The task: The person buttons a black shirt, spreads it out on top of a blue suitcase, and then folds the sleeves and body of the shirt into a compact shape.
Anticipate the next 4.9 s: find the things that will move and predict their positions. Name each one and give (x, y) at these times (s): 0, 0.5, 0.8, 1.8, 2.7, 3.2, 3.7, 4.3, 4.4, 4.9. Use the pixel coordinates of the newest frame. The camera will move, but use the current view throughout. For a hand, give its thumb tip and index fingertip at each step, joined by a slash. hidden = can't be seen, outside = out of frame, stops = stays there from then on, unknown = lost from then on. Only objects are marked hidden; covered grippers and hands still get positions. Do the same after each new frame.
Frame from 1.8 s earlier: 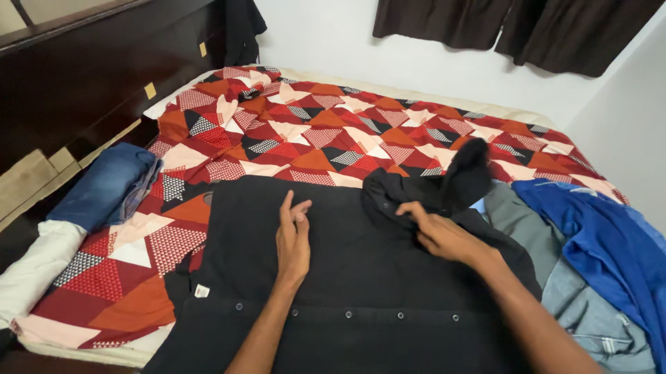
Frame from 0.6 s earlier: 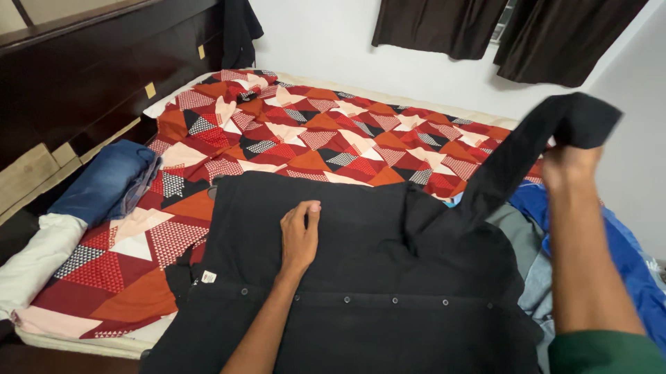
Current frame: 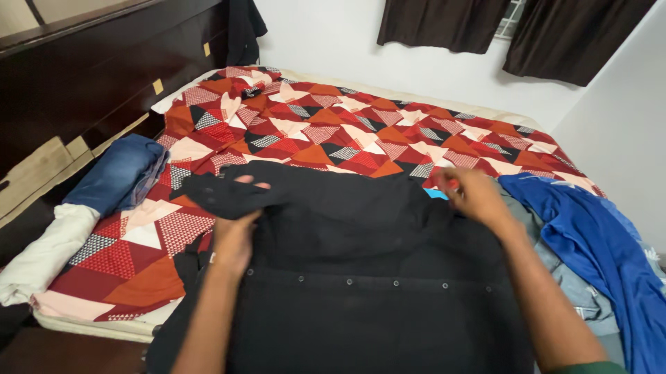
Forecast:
black button-up shirt: (354, 272) (355, 275) (355, 276) (364, 274) (366, 270) (367, 269) (369, 271) (368, 273) (370, 272) (364, 267)
left hand: (262, 209)/(249, 180) (154, 231)/(184, 210) (204, 238)/(186, 228) (209, 232)/(212, 221) (220, 168)/(212, 173) (243, 148)/(245, 154) (253, 174)/(246, 175) (265, 184)/(244, 163) (303, 208)/(288, 185) (319, 229)/(307, 197)
right hand: (444, 189)/(436, 174) (466, 209)/(480, 203) (464, 197)/(430, 200) (492, 202)/(449, 188) (480, 185)/(446, 175) (503, 204)/(467, 184) (492, 208)/(514, 212) (449, 222)/(472, 204) (436, 238)/(455, 215) (421, 235)/(438, 213)

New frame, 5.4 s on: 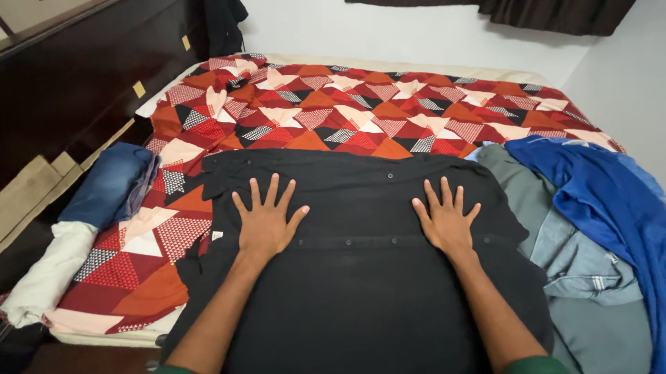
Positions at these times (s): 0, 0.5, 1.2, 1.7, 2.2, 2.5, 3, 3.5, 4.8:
black button-up shirt: (356, 251) (356, 257) (356, 261) (347, 258) (346, 256) (346, 256) (350, 267) (355, 262) (357, 257)
left hand: (306, 211)/(291, 180) (297, 213)/(279, 189) (296, 214)/(280, 188) (296, 211)/(287, 191) (379, 338)/(379, 324) (338, 297)/(342, 297) (271, 221)/(259, 219) (228, 272)/(219, 240) (183, 253)/(178, 243)
right hand: (415, 203)/(429, 181) (522, 293)/(565, 285) (536, 361)/(540, 360) (518, 273)/(493, 255) (448, 256)/(429, 237) (459, 270)/(477, 248) (491, 309)/(497, 312) (494, 318)/(499, 304) (537, 309)/(532, 306)

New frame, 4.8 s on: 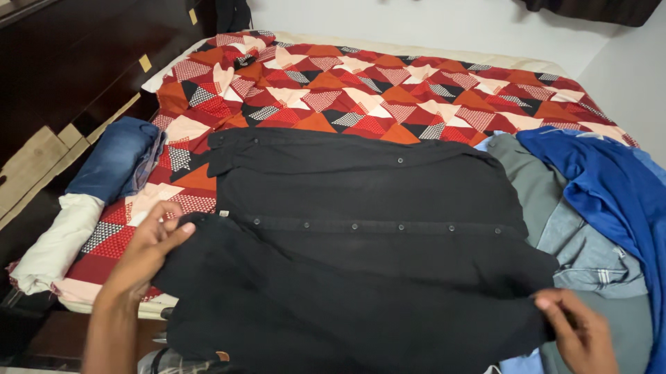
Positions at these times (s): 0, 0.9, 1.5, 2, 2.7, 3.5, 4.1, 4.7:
black button-up shirt: (362, 241) (358, 242) (360, 245) (355, 220) (352, 223) (354, 252) (357, 260) (362, 260)
left hand: (190, 230)/(185, 219) (222, 347)/(217, 341) (154, 357)/(171, 333) (207, 213)/(204, 211) (252, 166)/(242, 137) (201, 280)/(204, 239) (276, 265)/(271, 247) (257, 224)/(236, 215)
right hand: (540, 300)/(535, 297) (512, 345)/(510, 321) (535, 327)/(528, 320) (504, 241)/(504, 234) (432, 165)/(443, 144) (496, 283)/(484, 262) (414, 267)/(411, 229) (504, 244)/(524, 227)

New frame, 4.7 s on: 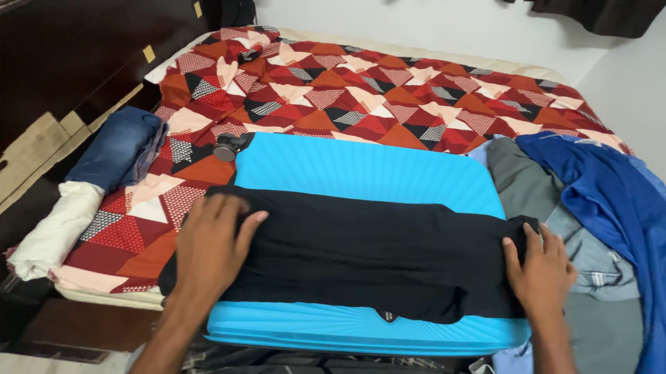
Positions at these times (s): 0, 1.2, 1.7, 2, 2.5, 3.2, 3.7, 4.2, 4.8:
black button-up shirt: (366, 257) (372, 261) (388, 263) (400, 261) (394, 264) (401, 263) (401, 263) (416, 268) (427, 269)
left hand: (265, 218)/(244, 209) (183, 234)/(201, 218) (231, 195)/(238, 176) (287, 233)/(280, 201) (270, 244)/(270, 199) (261, 240)/(264, 215) (233, 235)/(233, 213) (294, 232)/(297, 202) (305, 231)/(309, 204)
right hand: (506, 245)/(526, 228) (282, 203)/(248, 192) (284, 206)/(250, 194) (319, 225)/(298, 207) (312, 218)/(286, 194) (310, 230)/(298, 195) (300, 225)/(282, 206) (320, 229)/(306, 212) (358, 245)/(339, 217)

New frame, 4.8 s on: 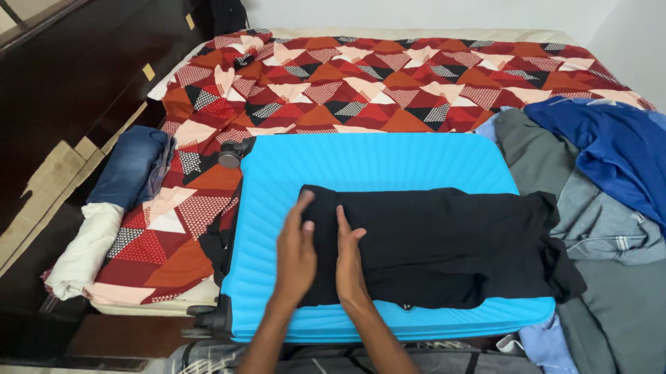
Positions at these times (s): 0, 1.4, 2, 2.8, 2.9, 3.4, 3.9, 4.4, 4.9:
black button-up shirt: (432, 246) (449, 249) (452, 249) (457, 254) (455, 253) (466, 252) (433, 250) (438, 254) (440, 251)
left hand: (308, 223)/(309, 197) (358, 241)/(352, 205) (321, 245)/(329, 210) (385, 246)/(377, 215) (361, 236)/(361, 213) (357, 253)/(363, 223) (348, 230)/(349, 205) (405, 256)/(393, 225) (345, 243)/(343, 218)
right hand: (360, 230)/(341, 207) (390, 235)/(367, 203) (372, 232)/(358, 208) (395, 243)/(382, 212) (395, 244)/(380, 213) (401, 240)/(387, 210) (394, 225)/(360, 204) (430, 231)/(421, 204) (384, 233)/(397, 209)

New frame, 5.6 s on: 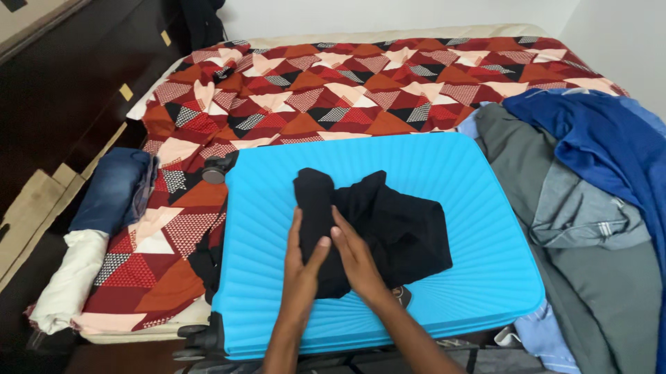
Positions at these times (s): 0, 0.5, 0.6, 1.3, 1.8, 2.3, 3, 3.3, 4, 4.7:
black button-up shirt: (366, 234) (383, 228) (386, 230) (407, 240) (411, 239) (352, 234) (321, 230) (304, 218) (130, 217) (94, 247)
left hand: (322, 238)/(302, 210) (424, 248)/(396, 219) (427, 247)/(404, 216) (418, 259)/(391, 196) (428, 259)/(379, 193) (358, 257)/(334, 224) (346, 273)/(313, 220) (310, 254)/(280, 214) (138, 239)/(111, 212) (107, 274)/(82, 245)
right hand: (334, 231)/(332, 209) (437, 238)/(434, 224) (438, 239)/(447, 224) (441, 223)/(435, 231) (417, 226)/(435, 223) (351, 226)/(378, 209) (352, 227)/(361, 220) (366, 206)/(371, 200) (342, 207)/(349, 181) (323, 201)/(331, 176)

